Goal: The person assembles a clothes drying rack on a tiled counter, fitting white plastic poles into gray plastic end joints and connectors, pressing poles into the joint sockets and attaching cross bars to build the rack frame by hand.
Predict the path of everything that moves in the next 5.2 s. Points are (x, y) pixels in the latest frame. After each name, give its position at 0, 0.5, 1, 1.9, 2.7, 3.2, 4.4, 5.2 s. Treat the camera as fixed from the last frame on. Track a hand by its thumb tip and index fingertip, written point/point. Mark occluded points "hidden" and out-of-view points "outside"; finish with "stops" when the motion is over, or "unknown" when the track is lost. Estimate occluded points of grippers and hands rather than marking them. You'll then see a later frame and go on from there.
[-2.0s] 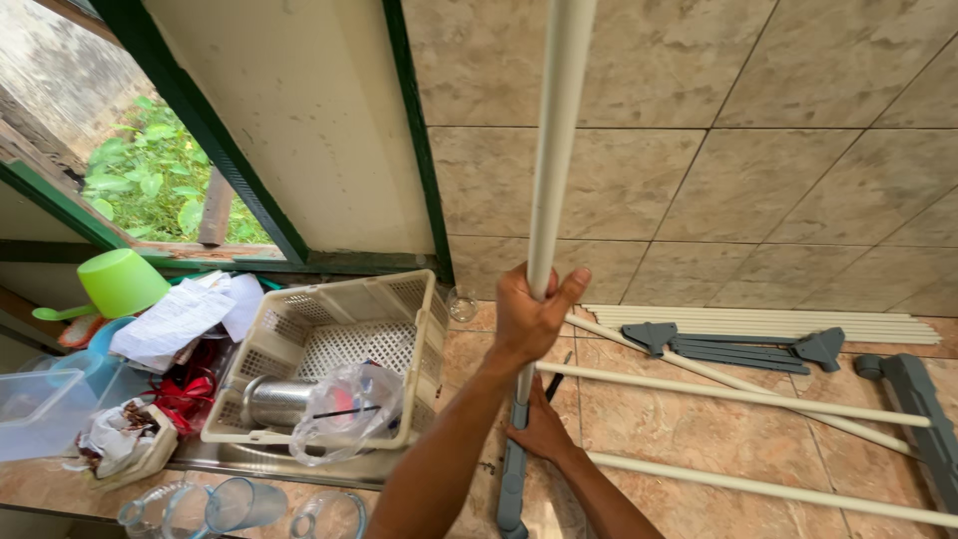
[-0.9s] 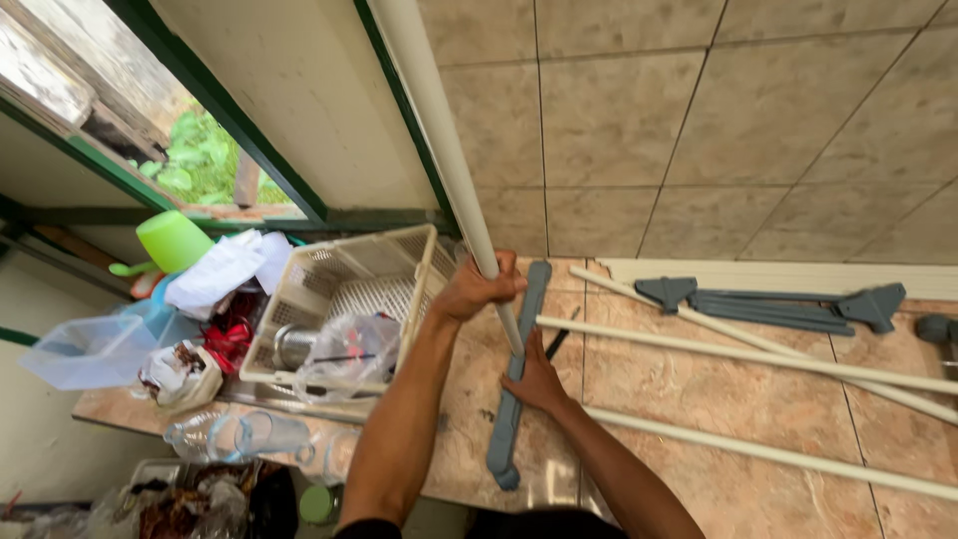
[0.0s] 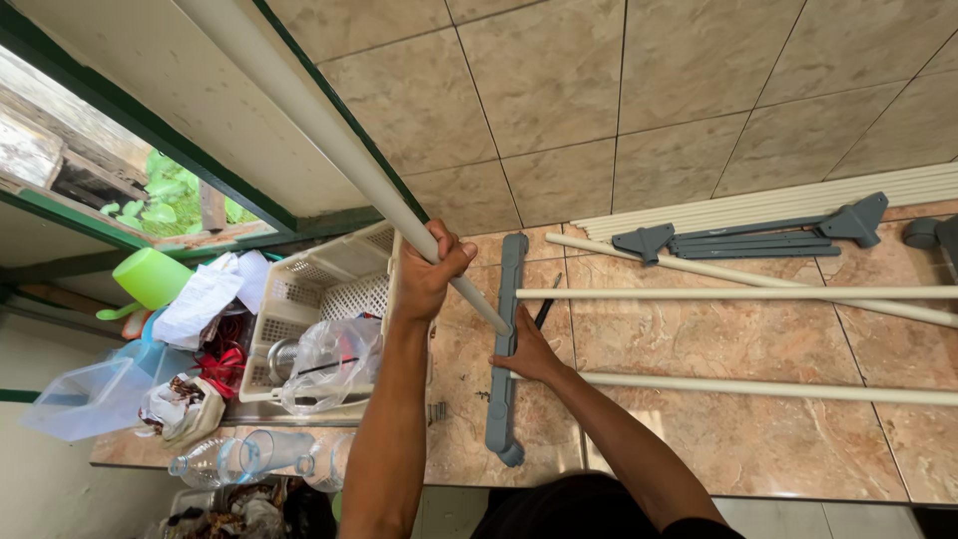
long white plastic pole: (374, 186) (366, 172) (356, 166) (337, 159) (387, 186) (380, 175) (372, 182) (355, 162)
left hand: (472, 246)/(443, 255) (415, 185)/(421, 218) (422, 190)/(428, 210) (394, 206)/(382, 219) (449, 228)/(452, 256) (456, 235)/(447, 250) (446, 228)/(435, 232) (411, 218)/(416, 242)

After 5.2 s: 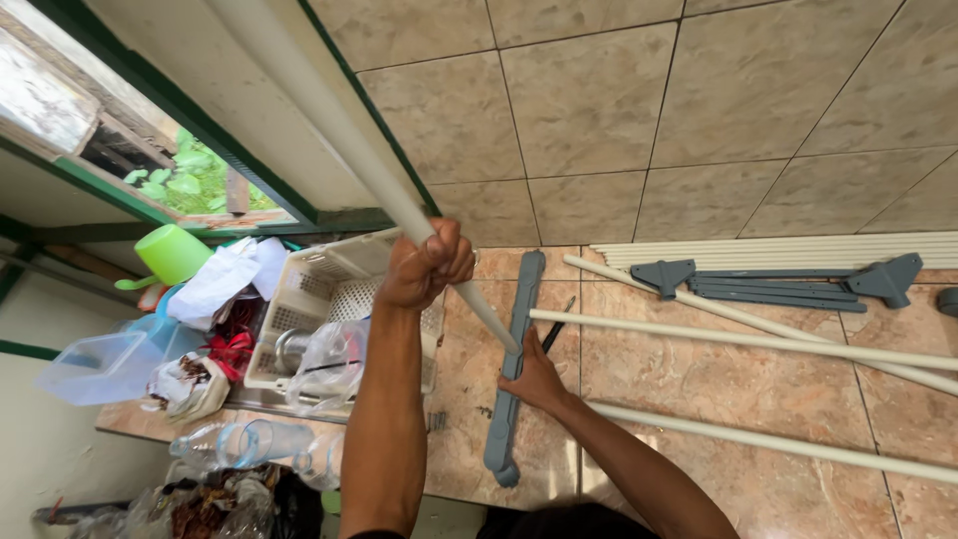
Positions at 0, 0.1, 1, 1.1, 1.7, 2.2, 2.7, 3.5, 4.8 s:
long white plastic pole: (380, 183) (384, 176) (347, 152) (349, 152) (402, 206) (393, 207) (419, 208) (399, 231) (515, 306)
rack base with gray feet and white cross bars: (726, 385) (730, 385) (729, 379) (726, 388) (723, 391) (723, 391) (723, 391) (723, 391) (746, 390)
left hand: (430, 245)/(433, 266) (432, 233)/(439, 257) (338, 134)/(354, 180) (323, 142)/(350, 176) (474, 247)/(457, 255) (476, 263)/(444, 278) (449, 256)/(424, 226) (491, 315)/(460, 306) (538, 383)/(517, 359)
right hand: (497, 381)/(531, 326) (498, 381)/(531, 325) (503, 384)/(534, 327) (503, 390)/(535, 337) (470, 355)/(473, 308) (467, 313)/(474, 324) (475, 322)/(467, 305) (472, 327)/(473, 327) (572, 419)/(579, 409)

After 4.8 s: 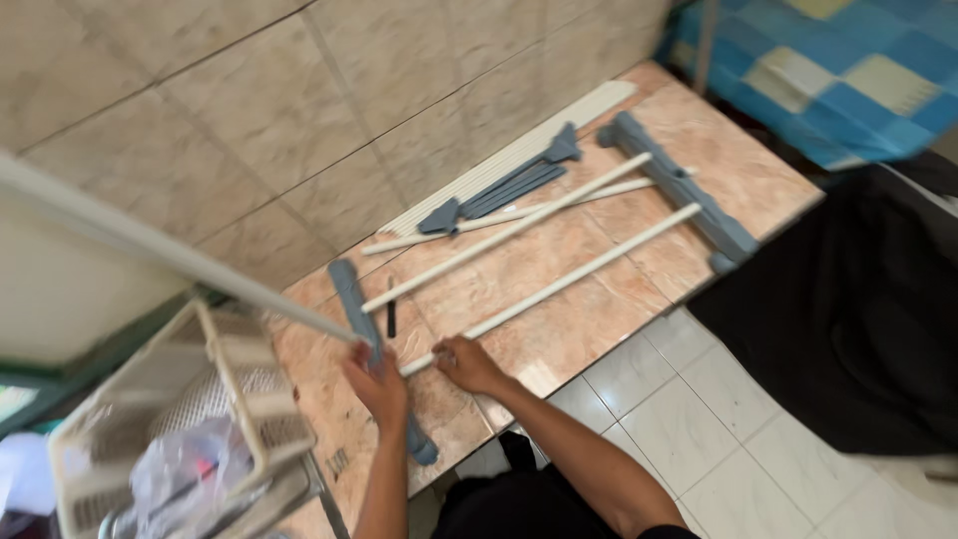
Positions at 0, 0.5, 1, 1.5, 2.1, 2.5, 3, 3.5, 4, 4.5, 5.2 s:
long white plastic pole: (531, 211) (531, 211) (531, 211) (531, 211) (531, 211) (531, 211) (548, 224) (542, 231) (531, 235) (481, 243) (441, 241)
rack base with gray feet and white cross bars: (531, 262) (546, 268) (546, 268) (546, 268) (546, 268) (546, 268) (555, 257) (560, 263) stops
left hand: (387, 350)/(359, 344) (478, 400)/(480, 393) (546, 368)/(546, 369) (585, 350)/(582, 353) (480, 269)/(506, 249) (461, 241)/(476, 233) (503, 241)/(497, 242) (507, 246)/(502, 249) (510, 248)/(503, 252) (438, 238)/(417, 252) (393, 230)/(374, 231)
right hand: (434, 363)/(437, 353) (524, 413)/(522, 410) (609, 385)/(605, 382) (662, 337)/(655, 333) (601, 243)/(594, 245) (551, 205)/(547, 207) (530, 225)/(519, 212) (533, 224)/(515, 218) (530, 228)/(511, 222) (492, 230)/(469, 223) (503, 211)/(508, 201)

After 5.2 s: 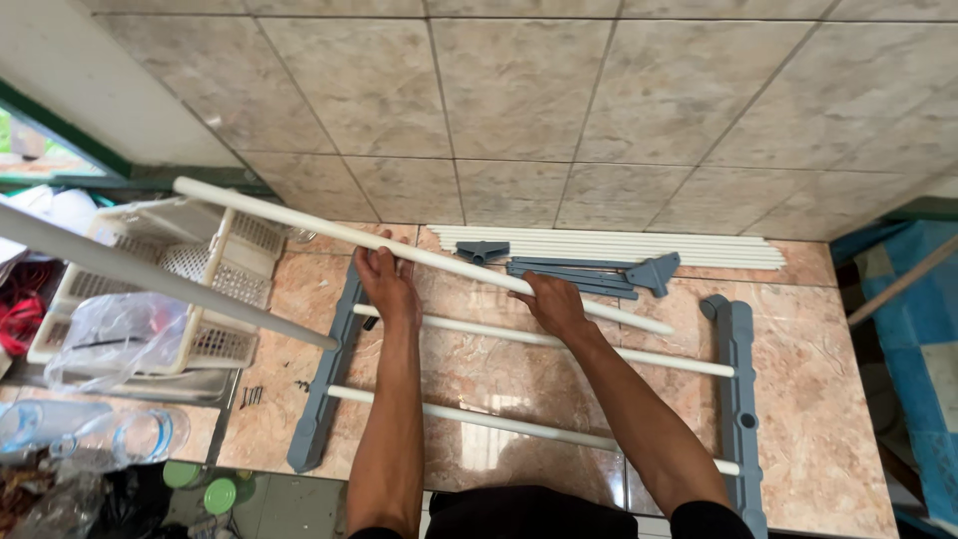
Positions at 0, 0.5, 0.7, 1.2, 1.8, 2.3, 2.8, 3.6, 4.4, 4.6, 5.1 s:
long white plastic pole: (457, 266) (500, 258) (524, 254) (573, 256) (743, 286) (856, 273) (910, 249) (937, 260) (935, 262) (944, 259) outside
left hand: (382, 249)/(371, 235) (466, 247)/(465, 227) (516, 250)/(499, 217) (632, 280)/(591, 241) (934, 360)/(885, 298) outside outside outside outside outside outside
right hand: (511, 295)/(525, 287) (567, 293)/(574, 288) (594, 303)/(604, 299) (660, 388)/(665, 382) (756, 408)/(748, 406) (771, 406)/(769, 402) (759, 357)/(770, 377) (806, 346)/(804, 339) (806, 349)/(808, 334) (842, 364)/(820, 317) (845, 344)/(871, 324)

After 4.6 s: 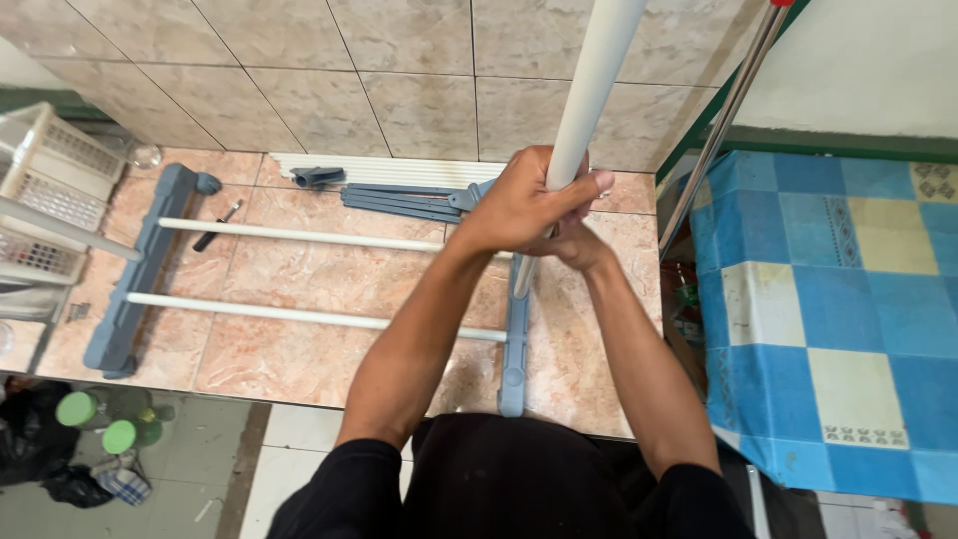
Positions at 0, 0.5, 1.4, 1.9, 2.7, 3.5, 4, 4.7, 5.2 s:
long white plastic pole: (573, 135) (570, 137) (570, 119) (590, 139) (612, 158) (593, 124) (587, 140) (617, 138) (578, 118)
left hand: (607, 181)/(574, 206) (587, 231)/(543, 213) (604, 179)/(559, 184) (573, 226)/(543, 198) (575, 259)/(547, 227) (589, 183)/(555, 194) (593, 211)/(552, 194) (597, 212)/(553, 199) (595, 189)/(556, 176)
right hand: (526, 248)/(518, 207) (512, 225)/(532, 205) (531, 182)/(527, 166) (524, 210)/(540, 199) (525, 234)/(548, 214) (524, 207)/(509, 190) (517, 213)/(533, 187) (531, 211)/(535, 196) (505, 208)/(513, 199)

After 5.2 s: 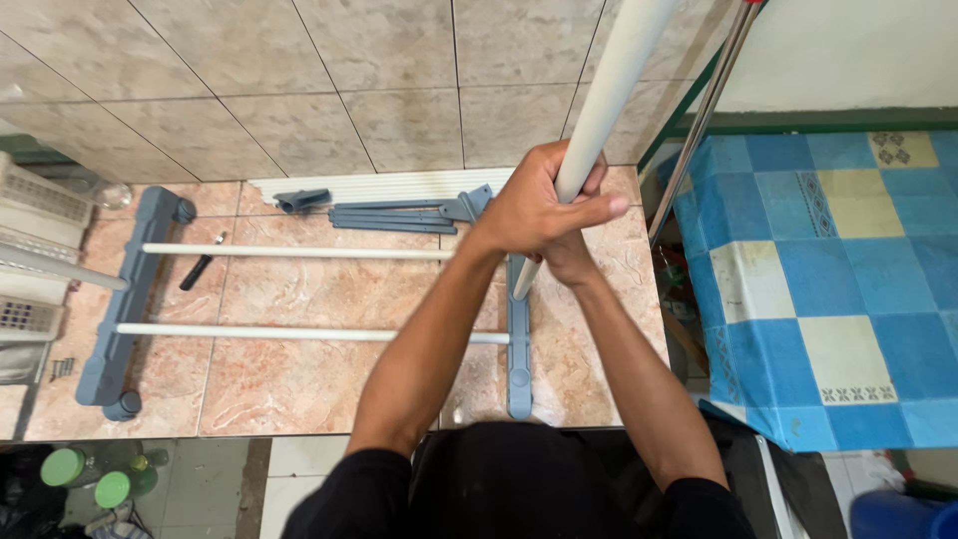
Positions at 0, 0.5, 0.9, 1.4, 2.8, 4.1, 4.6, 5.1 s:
long white plastic pole: (590, 135) (572, 151) (573, 146) (555, 154) (578, 51) (555, 75) (558, 74) (555, 100)
rack base with gray feet and white cross bars: (320, 293) (320, 293) (320, 293) (320, 293) (309, 274) (334, 268) (325, 279) (340, 284)
left hand: (624, 207)/(582, 197) (638, 202)/(583, 216) (635, 221)/(582, 228) (626, 223)/(585, 217) (620, 144)/(583, 180) (596, 158)/(560, 155) (600, 110)/(576, 150) (605, 139)/(573, 159)
right hand: (518, 226)/(524, 215) (534, 219)/(526, 203) (534, 228)/(536, 222) (515, 243)/(521, 228) (481, 319)/(528, 283) (497, 310)/(528, 259) (493, 312)/(528, 261) (500, 318)/(528, 268)

